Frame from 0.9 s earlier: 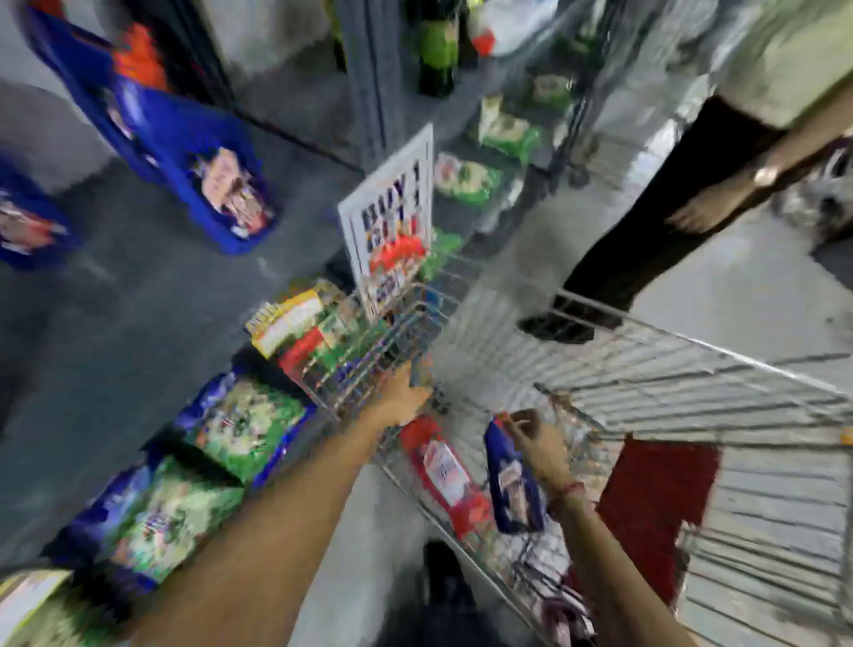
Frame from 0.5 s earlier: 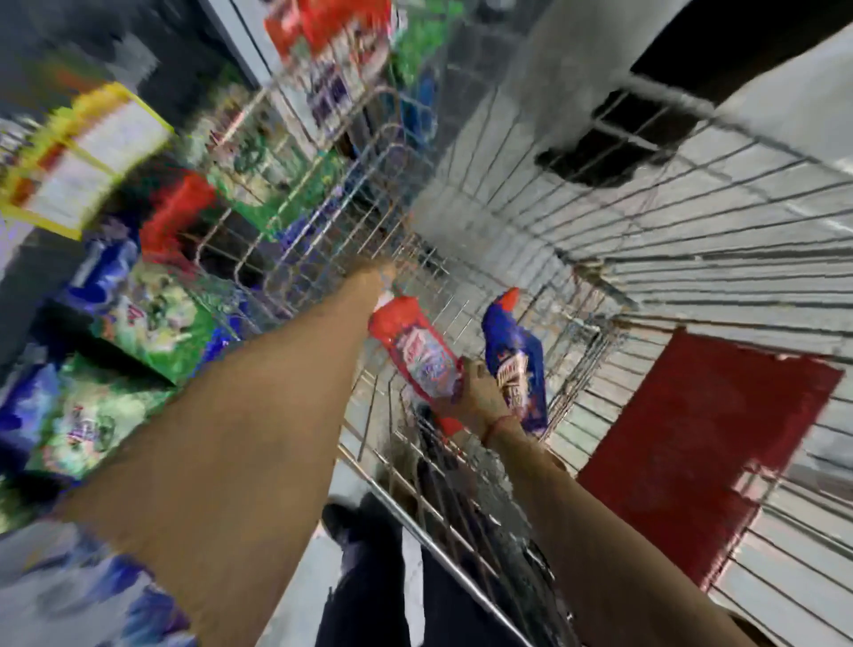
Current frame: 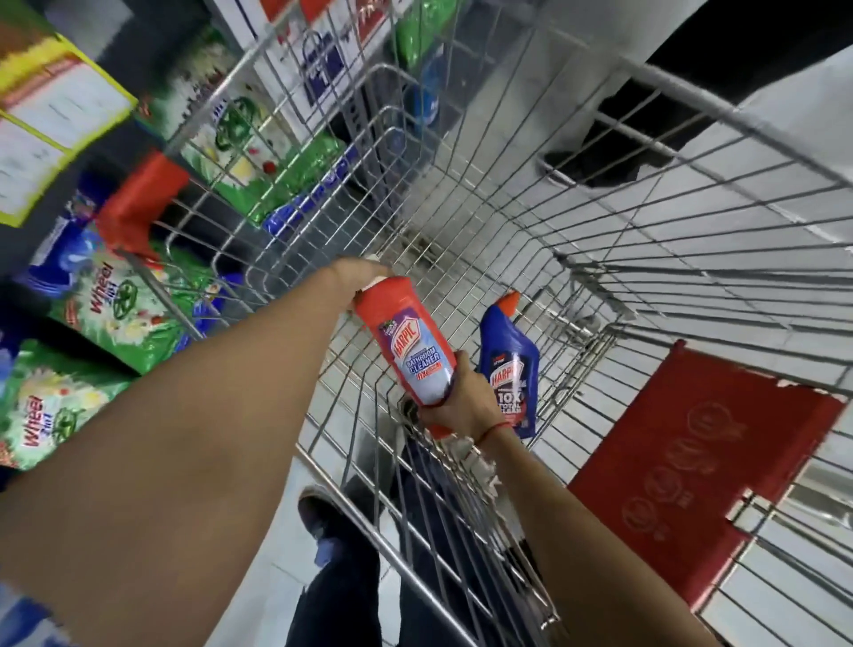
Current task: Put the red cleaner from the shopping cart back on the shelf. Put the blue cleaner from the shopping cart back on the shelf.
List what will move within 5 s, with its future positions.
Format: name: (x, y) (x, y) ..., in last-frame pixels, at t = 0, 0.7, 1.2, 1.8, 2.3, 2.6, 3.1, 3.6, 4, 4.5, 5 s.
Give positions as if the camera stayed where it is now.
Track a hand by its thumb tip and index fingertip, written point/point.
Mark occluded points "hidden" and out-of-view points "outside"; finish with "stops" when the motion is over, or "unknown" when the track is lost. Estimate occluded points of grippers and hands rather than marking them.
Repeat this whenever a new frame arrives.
red Harpic cleaner bottle: (408, 344) outside hidden hidden hidden hidden hidden hidden hidden hidden hidden
blue Harpic cleaner bottle: (508, 370) (508, 370) (508, 370) (508, 370) (508, 370) (508, 370) (503, 365) (494, 367) (483, 363) (377, 231) hidden
right hand: (420, 413)/(445, 369) outside/(2, 432) unknown

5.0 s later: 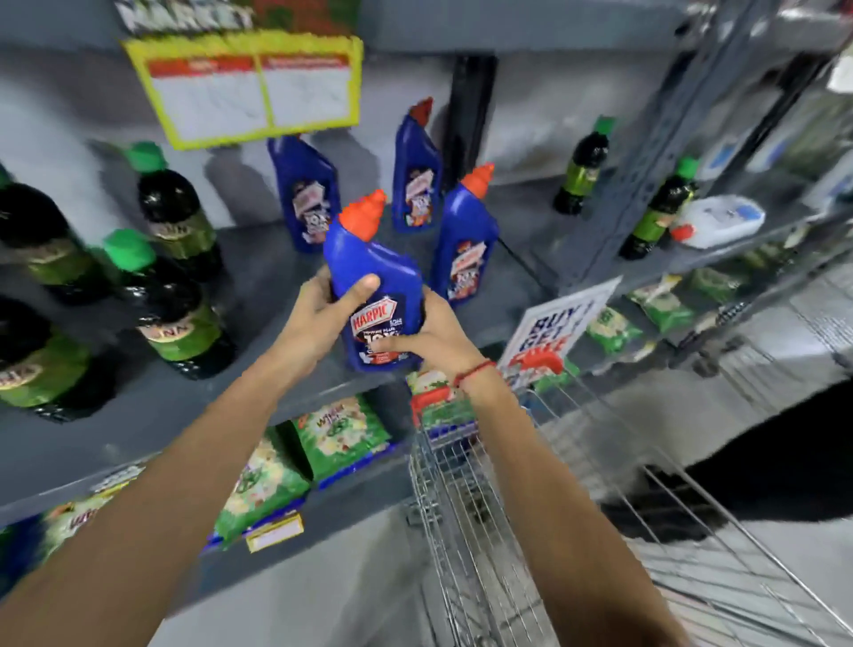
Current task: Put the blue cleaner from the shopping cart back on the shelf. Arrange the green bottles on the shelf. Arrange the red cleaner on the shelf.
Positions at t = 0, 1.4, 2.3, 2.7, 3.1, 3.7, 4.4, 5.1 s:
blue Harpic cleaner bottle: (375, 291) (339, 274) (350, 279) stops
dark bottle with green cap: (40, 363) (40, 363) (40, 363) (19, 355) (30, 354) stops
left hand: (371, 283)/(374, 277) (353, 334)/(328, 312) (243, 389)/(231, 372) (78, 411)/outside (91, 397)/(35, 383) outside outside outside
right hand: (380, 354)/(386, 297) (420, 292)/(482, 262) (326, 393)/(333, 373) (161, 389)/(227, 324) (168, 374)/(214, 329) (19, 458)/(55, 418) outside outside

